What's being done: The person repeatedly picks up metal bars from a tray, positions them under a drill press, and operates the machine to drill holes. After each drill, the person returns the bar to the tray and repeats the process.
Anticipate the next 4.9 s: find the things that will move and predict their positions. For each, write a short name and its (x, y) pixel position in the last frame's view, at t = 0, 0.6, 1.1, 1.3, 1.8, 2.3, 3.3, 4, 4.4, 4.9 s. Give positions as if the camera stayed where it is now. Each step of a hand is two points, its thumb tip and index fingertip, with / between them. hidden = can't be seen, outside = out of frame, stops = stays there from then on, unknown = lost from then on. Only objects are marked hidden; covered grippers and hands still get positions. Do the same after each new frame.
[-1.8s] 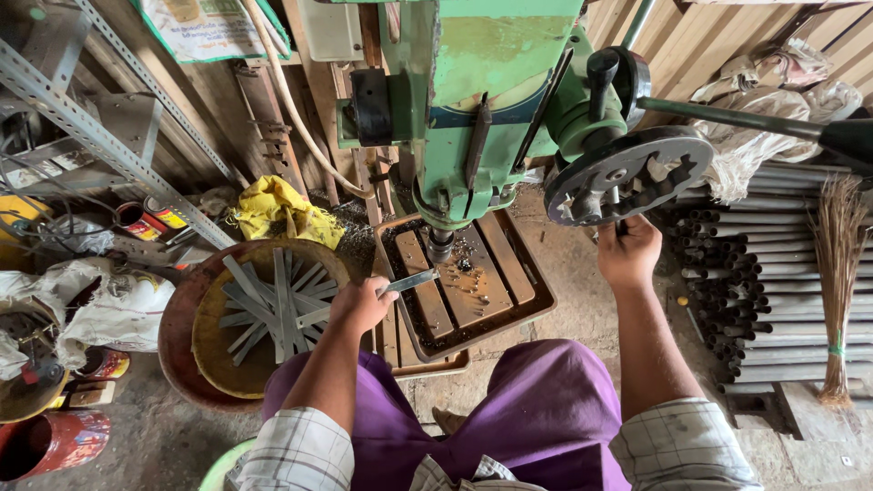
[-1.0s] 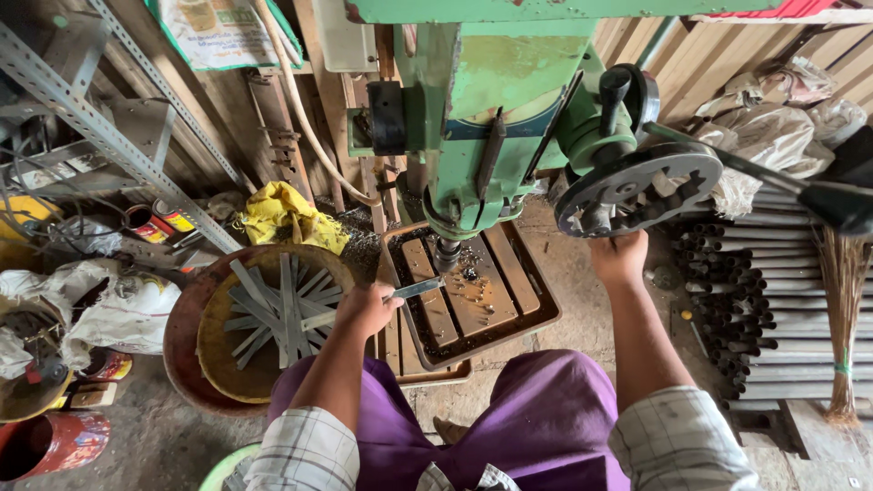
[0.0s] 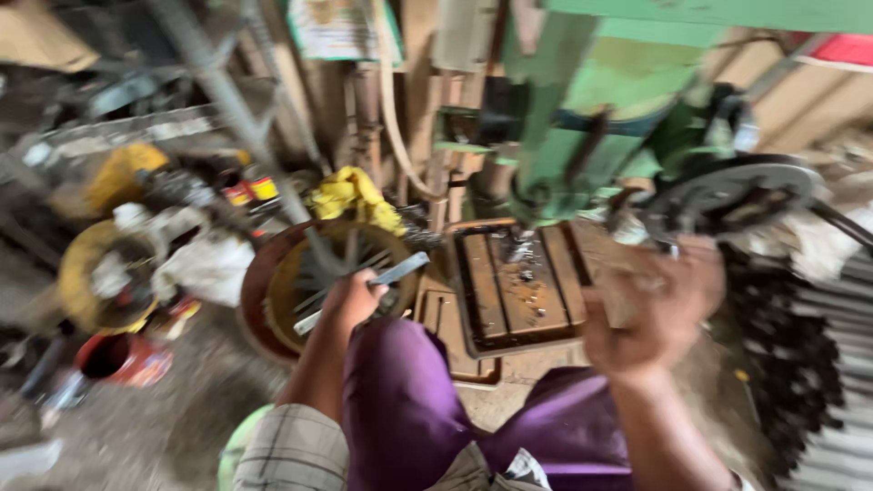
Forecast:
flat metal bar: hidden hidden (349, 286) (350, 266) (367, 245) (460, 287) stops
spoked drill press feed lever: (737, 125) (737, 125) (737, 125) (737, 125) (737, 125) (737, 125) (756, 148) (761, 151) (754, 148) (753, 145)
left hand: (384, 288)/(374, 285) (241, 394)/(226, 395) (344, 306)/(340, 304) (357, 301)/(355, 307) (369, 260)/(372, 261) (455, 283)/(429, 282) (457, 284)/(433, 286) (459, 285)/(435, 285) (458, 287)/(448, 288) (462, 292)/(456, 284)
right hand: (598, 291)/(613, 278) (353, 338)/(350, 321) (364, 325)/(364, 317) (367, 326)/(367, 318) (407, 363)/(402, 344) (846, 275)/outside (702, 265)/(695, 274) (704, 267)/(698, 280) (696, 256)/(697, 284) (700, 250)/(700, 267)

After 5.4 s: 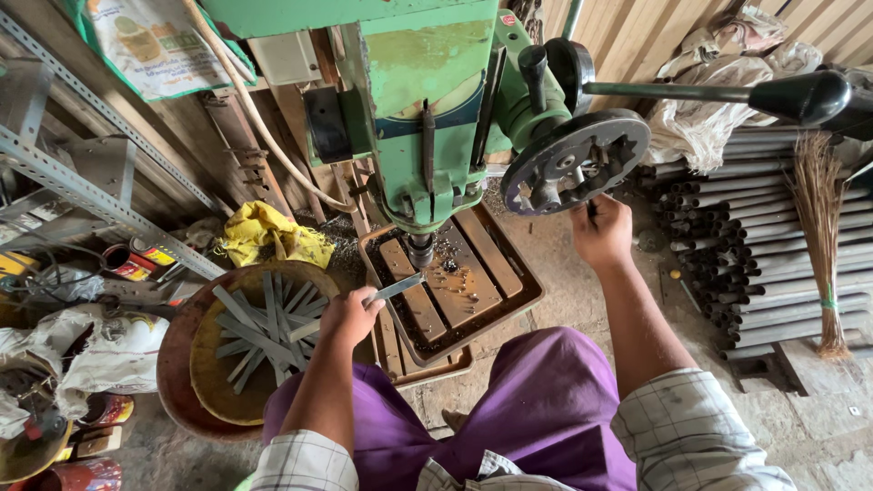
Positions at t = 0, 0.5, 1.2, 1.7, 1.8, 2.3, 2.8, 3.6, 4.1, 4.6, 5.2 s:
flat metal bar: (382, 293) (381, 294) (382, 295) (361, 267) (384, 282) (371, 291) (361, 268) (330, 272) (350, 286) (363, 294) (386, 291)
spoked drill press feed lever: (584, 87) (586, 90) (585, 61) (586, 66) (585, 68) (584, 69) (587, 60) (580, 63) (580, 66) stops
left hand: (381, 301)/(374, 293) (382, 300)/(375, 292) (384, 304)/(374, 310) (363, 272)/(351, 292) (382, 290)/(369, 314) (361, 301)/(358, 294) (357, 278)/(351, 299) (320, 288)/(321, 296) (315, 269)/(349, 272) (353, 299)/(358, 296) (378, 295)/(377, 294)
right hand: (571, 196)/(580, 209) (570, 193)/(578, 210) (619, 205)/(628, 228) (611, 208)/(630, 238) (608, 209)/(624, 235) (609, 208)/(623, 228) (627, 207)/(652, 207) (615, 204)/(634, 211) (608, 210)/(624, 216) (600, 218)/(615, 223) (599, 219)/(615, 226)

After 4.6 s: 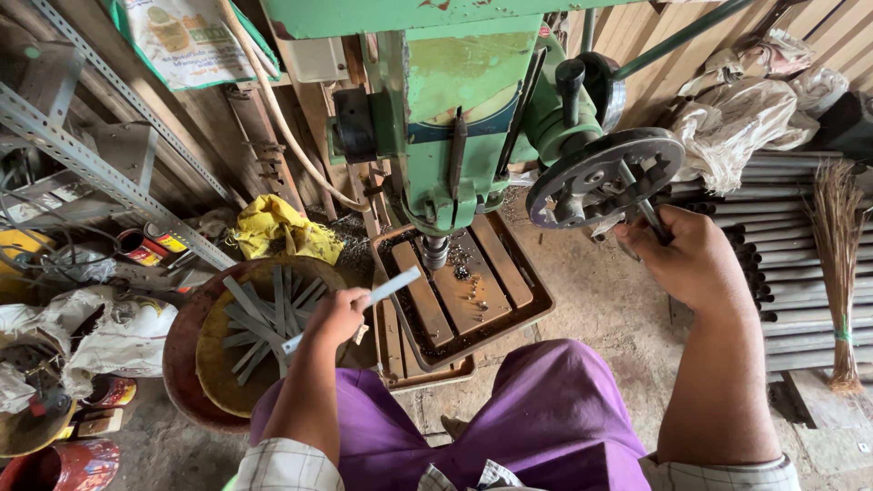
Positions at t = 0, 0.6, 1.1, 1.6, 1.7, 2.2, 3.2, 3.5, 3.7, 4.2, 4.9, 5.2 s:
flat metal bar: (374, 295) (397, 294) stops
spoked drill press feed lever: (615, 82) (616, 82) (615, 81) (615, 80) (616, 82) (616, 84) (613, 93) (614, 93) (616, 88) (610, 96) stops
left hand: (364, 299)/(369, 296) (389, 297)/(388, 296) (393, 297)/(392, 299) (393, 297)/(393, 297) (394, 297)/(393, 299) (394, 298)/(393, 302) (391, 297)/(388, 297) (389, 299)/(388, 301) (391, 296)/(389, 297) (392, 296)/(392, 298) (392, 296)/(390, 296) (398, 302)/(391, 298)
right hand: (622, 234)/(637, 240) (621, 235)/(636, 243) (615, 232)/(634, 243) (612, 230)/(629, 241) (612, 231)/(628, 244) (610, 233)/(625, 242) (604, 226)/(607, 230) (602, 225)/(607, 230) (607, 225)/(615, 225) (598, 221)/(610, 231) (600, 216)/(611, 231) (599, 214)/(611, 229)

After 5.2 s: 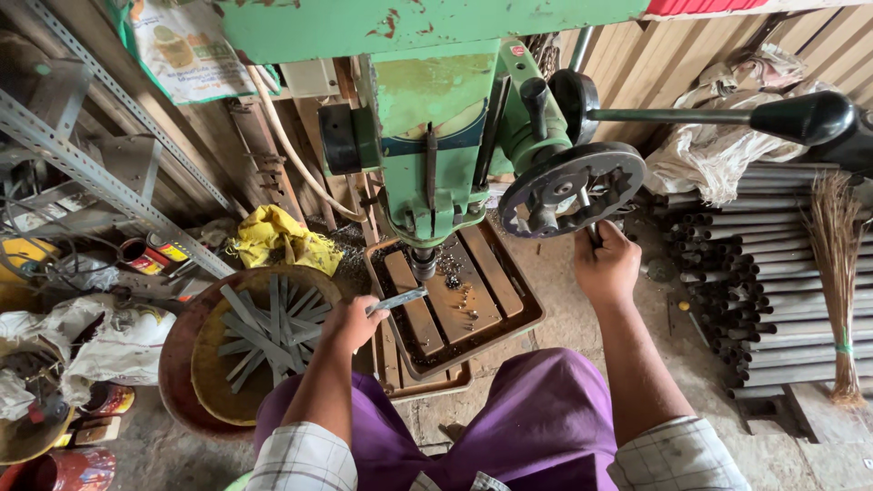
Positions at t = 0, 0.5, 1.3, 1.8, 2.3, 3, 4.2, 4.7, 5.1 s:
flat metal bar: (386, 304) (387, 303) (386, 303) (389, 302) (392, 303) (273, 341) hidden hidden hidden
spoked drill press feed lever: (589, 113) (589, 112) (588, 114) (594, 120) (598, 102) (563, 106) stops
left hand: (386, 311)/(380, 307) (387, 310)/(381, 307) (386, 310)/(379, 303) (387, 311)/(380, 305) (389, 311)/(386, 310) (268, 361)/(262, 355) (234, 354)/(220, 363) (250, 358)/(246, 362) (223, 372)/(210, 365)
right hand: (580, 226)/(592, 241) (581, 224)/(586, 230) (577, 222)/(582, 227) (563, 207)/(565, 204) (618, 242)/(634, 233) (368, 354)/(359, 326) (242, 404)/(237, 383) (249, 394)/(246, 378) (269, 384)/(265, 369)

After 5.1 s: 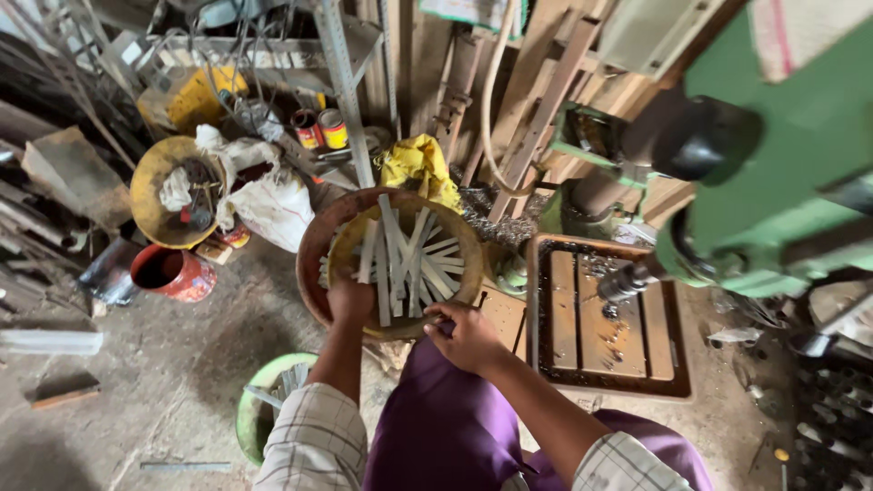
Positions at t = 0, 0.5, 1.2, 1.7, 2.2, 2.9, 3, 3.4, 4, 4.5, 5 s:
flat metal bar: (366, 256) (517, 311) (529, 309) stops
left hand: (359, 281)/(350, 269) (508, 311)/(493, 308) (522, 308)/(497, 304) (529, 312)/(503, 302) (529, 310)/(501, 308) (529, 311)/(501, 308) (529, 311)/(501, 310) (530, 311)/(503, 308) (531, 311)/(502, 306) (524, 310)/(499, 309) (526, 321)/(521, 309)
right hand: (428, 330)/(427, 312) (604, 374)/(592, 356) outside outside outside outside/(872, 398) outside/(872, 396) outside/(871, 394) outside/(869, 393) (855, 379)/(854, 395) (853, 376)/(851, 390)

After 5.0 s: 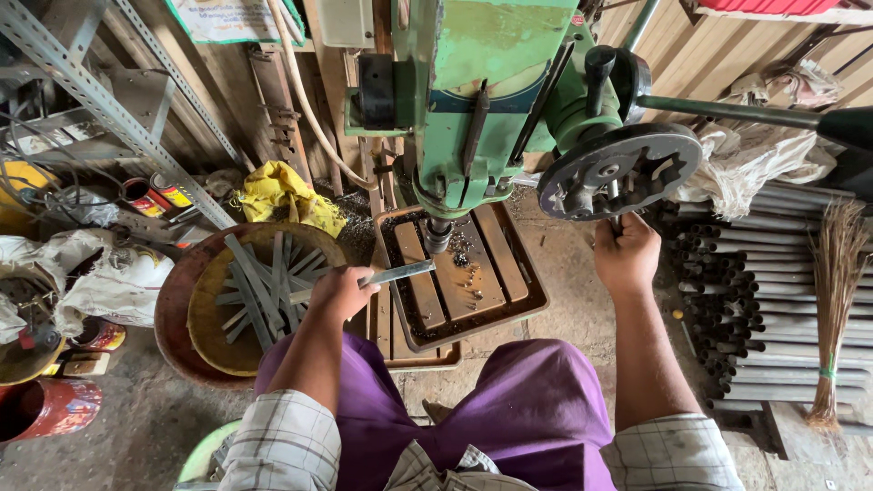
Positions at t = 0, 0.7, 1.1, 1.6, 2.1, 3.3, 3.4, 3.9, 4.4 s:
flat metal bar: (382, 277) (382, 276) (383, 274) (380, 273) (381, 278) (347, 233) (363, 227) (396, 276) (397, 275)
spoked drill press feed lever: (638, 98) (640, 99) (641, 100) (640, 80) (638, 81) (642, 85) stops
left hand: (378, 287)/(372, 279) (380, 285)/(373, 280) (378, 281)/(370, 282) (375, 281)/(374, 279) (376, 287)/(377, 280) (350, 237)/(357, 258) (362, 244)/(361, 263) (391, 279)/(382, 279) (393, 276)/(386, 279)
right hand: (605, 218)/(608, 230) (601, 214)/(605, 224) (597, 216)/(598, 218) (626, 233)/(628, 232) (622, 231)/(633, 241) (616, 231)/(621, 231) (614, 231)/(619, 230) stops

